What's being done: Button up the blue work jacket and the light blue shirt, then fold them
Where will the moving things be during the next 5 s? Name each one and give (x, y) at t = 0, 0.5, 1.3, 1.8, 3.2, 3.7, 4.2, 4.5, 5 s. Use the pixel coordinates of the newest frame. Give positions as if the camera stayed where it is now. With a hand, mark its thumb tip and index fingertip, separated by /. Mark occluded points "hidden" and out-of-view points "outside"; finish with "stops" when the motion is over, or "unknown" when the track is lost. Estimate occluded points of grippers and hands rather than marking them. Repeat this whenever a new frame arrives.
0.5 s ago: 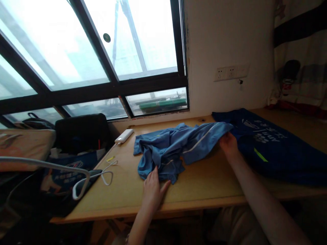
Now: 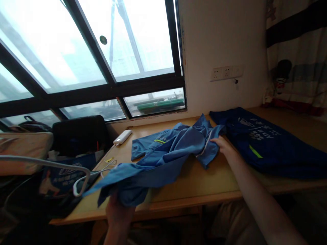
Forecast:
light blue short-sleeved shirt: (165, 157) (173, 171) (190, 168) (187, 167) (177, 175) (175, 173) (177, 170) (179, 172) (181, 168)
right hand: (212, 137)/(213, 132) (214, 131)/(213, 133) unknown

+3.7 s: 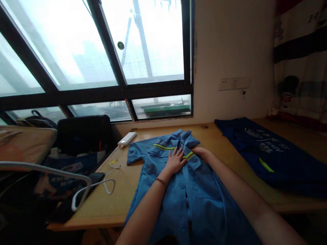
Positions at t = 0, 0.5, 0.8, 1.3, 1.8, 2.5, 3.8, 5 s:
light blue short-sleeved shirt: (184, 180) (187, 178) (187, 180) (190, 176) (188, 176) stops
left hand: (187, 160)/(187, 152) (184, 155)/(178, 146) (184, 159)/(180, 152) (184, 152)/(181, 155) (183, 153)/(181, 153) (183, 153)/(181, 153) (184, 150)/(183, 151) (184, 149)/(184, 152)

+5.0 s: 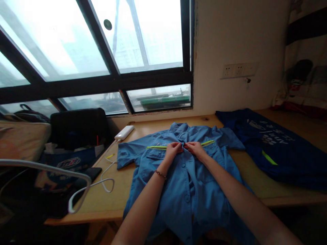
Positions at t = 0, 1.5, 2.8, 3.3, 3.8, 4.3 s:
light blue short-sleeved shirt: (185, 171) (184, 170) (184, 171) (182, 169) (183, 162) (183, 160)
left hand: (183, 143)/(183, 146) (182, 147)/(178, 142) (179, 146)/(181, 143) (179, 143)/(178, 142) (179, 136)/(177, 136) (177, 136)/(177, 131)
right hand: (186, 144)/(184, 145) (182, 152)/(181, 142) (183, 151)/(181, 144) (184, 165)/(185, 162) (188, 154)/(185, 150) (184, 149)/(182, 148)

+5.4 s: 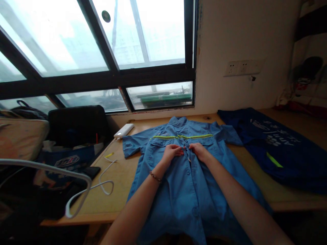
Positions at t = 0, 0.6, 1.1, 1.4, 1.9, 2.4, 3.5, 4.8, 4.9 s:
light blue short-sleeved shirt: (186, 163) (186, 163) (185, 163) (185, 163) (185, 163) (185, 163) (191, 155) (187, 157) (187, 157)
left hand: (182, 148)/(182, 149) (182, 147)/(182, 148) (182, 148)/(179, 147) (180, 149)/(178, 146) (180, 149)/(177, 145) (182, 149)/(178, 145) (189, 146)/(189, 139) (188, 152)/(188, 151) (188, 152)/(188, 151)
right hand: (189, 149)/(188, 148) (186, 145)/(185, 148) (183, 151)/(183, 149) (182, 151)/(183, 150) (181, 152)/(184, 148) (183, 150)/(182, 145) (198, 152)/(197, 149) (195, 151)/(194, 152) (195, 151)/(195, 153)

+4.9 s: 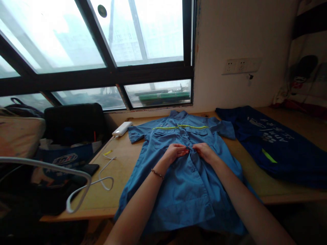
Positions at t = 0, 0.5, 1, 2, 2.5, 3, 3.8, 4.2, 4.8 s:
left hand: (186, 148)/(186, 148) (186, 145)/(186, 148) (185, 146)/(181, 144) (184, 147)/(181, 141) (186, 149)/(184, 139) (189, 147)/(187, 134) (183, 187)/(193, 180) (183, 175)/(185, 178) (184, 156)/(183, 155)
right hand: (192, 148)/(193, 149) (189, 149)/(189, 150) (186, 150)/(186, 147) (185, 151)/(184, 143) (184, 168)/(182, 159) (204, 166)/(199, 156) (213, 188)/(208, 180) (210, 174)/(207, 175) (186, 151)/(191, 152)

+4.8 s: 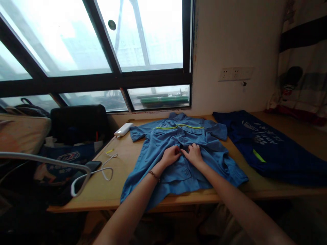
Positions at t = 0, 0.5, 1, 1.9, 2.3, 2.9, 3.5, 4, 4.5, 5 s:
left hand: (181, 155)/(180, 153) (184, 154)/(182, 155) (179, 152)/(178, 152) (180, 153)/(179, 153) (180, 150)/(178, 152) (179, 151)/(176, 150) (178, 151)/(175, 147) (178, 153)/(175, 147) (179, 153)/(177, 148) (180, 148)/(178, 143)
right hand: (183, 150)/(188, 151) (185, 153)/(185, 152) (184, 151)/(184, 153) (183, 150)/(183, 153) (181, 154)/(182, 155) (179, 155)/(182, 152) (178, 155)/(182, 152) (180, 154)/(178, 147) (177, 161)/(178, 158) (180, 163)/(182, 162)

